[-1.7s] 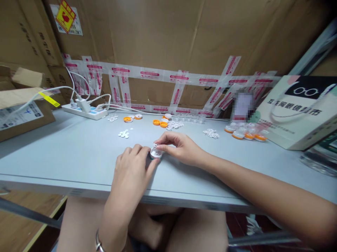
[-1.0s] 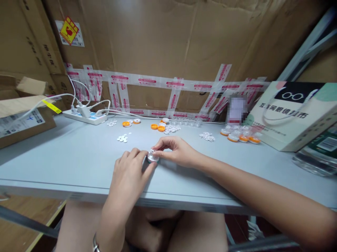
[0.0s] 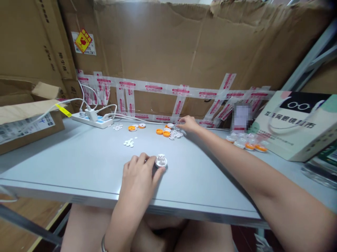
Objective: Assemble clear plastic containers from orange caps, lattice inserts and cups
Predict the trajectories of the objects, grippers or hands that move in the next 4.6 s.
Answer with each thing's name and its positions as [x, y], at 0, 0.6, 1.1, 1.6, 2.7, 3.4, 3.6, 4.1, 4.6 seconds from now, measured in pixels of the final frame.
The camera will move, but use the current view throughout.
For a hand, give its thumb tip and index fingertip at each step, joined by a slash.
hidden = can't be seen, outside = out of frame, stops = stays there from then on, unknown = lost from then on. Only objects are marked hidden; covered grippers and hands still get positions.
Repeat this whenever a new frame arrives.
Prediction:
clear plastic cup: hidden [167, 144] [164, 154] [164, 155] [166, 148] [167, 150] [167, 150] [168, 151] [169, 152]
left hand: [160, 167]/[157, 163] [162, 168]/[158, 162] [161, 167]/[158, 160] [161, 168]/[159, 160] [167, 160]/[164, 154] [169, 162]/[167, 155] [169, 162]/[167, 154] [170, 163]/[167, 156] [171, 164]/[168, 157]

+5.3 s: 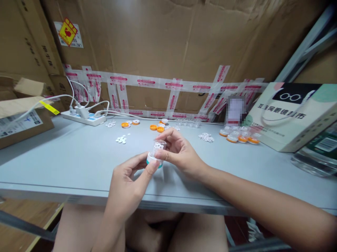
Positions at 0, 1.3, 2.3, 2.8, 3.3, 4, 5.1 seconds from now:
left hand: [158, 160]/[158, 154] [157, 161]/[154, 154] [155, 161]/[148, 157] [155, 162]/[149, 156] [158, 163]/[152, 157] stops
right hand: [155, 151]/[158, 141] [154, 150]/[156, 145] [153, 148]/[156, 140] [156, 153]/[152, 144] [156, 152]/[156, 136] [157, 156]/[157, 146] [158, 151]/[162, 146]

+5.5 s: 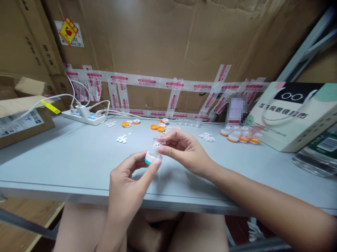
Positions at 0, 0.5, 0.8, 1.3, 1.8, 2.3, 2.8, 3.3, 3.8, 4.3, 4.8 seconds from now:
right hand: [157, 151]/[163, 145] [157, 153]/[164, 146] [159, 149]/[163, 145] [159, 147]/[164, 144] [160, 144]/[165, 144] [158, 146]/[162, 144] [159, 149]/[163, 145] [158, 151]/[166, 145] [159, 146]/[164, 144] [156, 147]/[156, 131] [154, 155]/[162, 150]

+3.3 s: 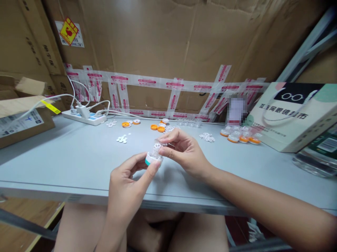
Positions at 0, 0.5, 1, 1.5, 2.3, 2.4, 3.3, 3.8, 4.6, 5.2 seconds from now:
clear plastic cup: [157, 149] [156, 148] [159, 149] [161, 153] [160, 149] [158, 151] [156, 150] [155, 149] [154, 148] [156, 142]
left hand: [159, 161]/[156, 155] [158, 161]/[154, 156] [158, 162]/[155, 158] [158, 165]/[156, 158] [156, 164]/[151, 155] [157, 164]/[152, 158] [157, 164]/[150, 161] [156, 164]/[149, 160] [156, 162]/[148, 160] [149, 152]/[157, 152]
right hand: [158, 151]/[166, 146] [159, 146]/[164, 144] [156, 148]/[156, 131] [154, 156]/[162, 150] [155, 151]/[156, 147] [156, 152]/[156, 150] [157, 155]/[159, 143] [157, 153]/[155, 142] [159, 151]/[160, 142] [156, 164]/[156, 137]

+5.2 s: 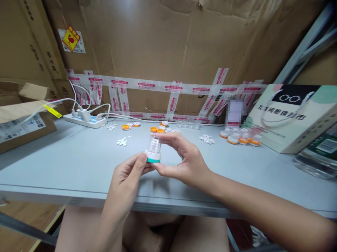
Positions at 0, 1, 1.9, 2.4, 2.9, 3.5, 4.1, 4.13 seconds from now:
teal and white cap with lattice insert: [153, 157] [152, 159] [158, 162] [163, 162] [160, 152] [163, 156] [160, 156] [160, 156]
clear plastic cup: [155, 145] [156, 148] [159, 149] [167, 146] [166, 140] [168, 144] [165, 145] [166, 146]
left hand: [148, 155]/[156, 155] [159, 160]/[156, 154] [153, 155]/[161, 161] [160, 156]/[170, 156] [155, 149]/[156, 147] [162, 153]/[163, 153] [164, 163]/[156, 153] [165, 163]/[157, 154]
right hand: [155, 166]/[155, 141] [157, 149]/[162, 145] [162, 144]/[159, 137] [173, 143]/[159, 136] [170, 140]/[163, 133] [170, 145]/[167, 134] [164, 147]/[167, 142] [163, 147]/[167, 142]

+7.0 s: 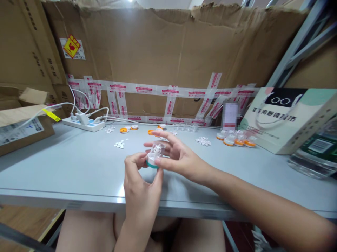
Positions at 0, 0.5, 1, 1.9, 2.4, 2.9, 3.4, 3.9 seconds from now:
teal and white cap with lattice insert: [153, 160] [156, 160] [214, 133] [214, 138] stops
clear plastic cup: [157, 150] [162, 151] [215, 128] [214, 132] stops
small white plastic disc: hidden hidden hidden hidden [111, 127] [147, 151] [147, 154] [147, 154]
orange cap: [124, 130] [124, 130] [124, 130] [124, 130] [124, 130] [124, 130] [124, 129] [143, 146]
left hand: [157, 165]/[147, 156] [158, 167]/[146, 150] [162, 167]/[156, 153] [110, 133]/[111, 131] [112, 130]/[112, 131] [149, 152]/[150, 154] [126, 131]/[123, 130] [144, 150]/[144, 145]
right hand: [153, 161]/[152, 135] [153, 168]/[155, 153] [211, 133]/[214, 128] [208, 131]/[213, 124] [199, 123]/[199, 122] [191, 125]/[191, 126] [181, 129]/[180, 131] [150, 164]/[148, 148]

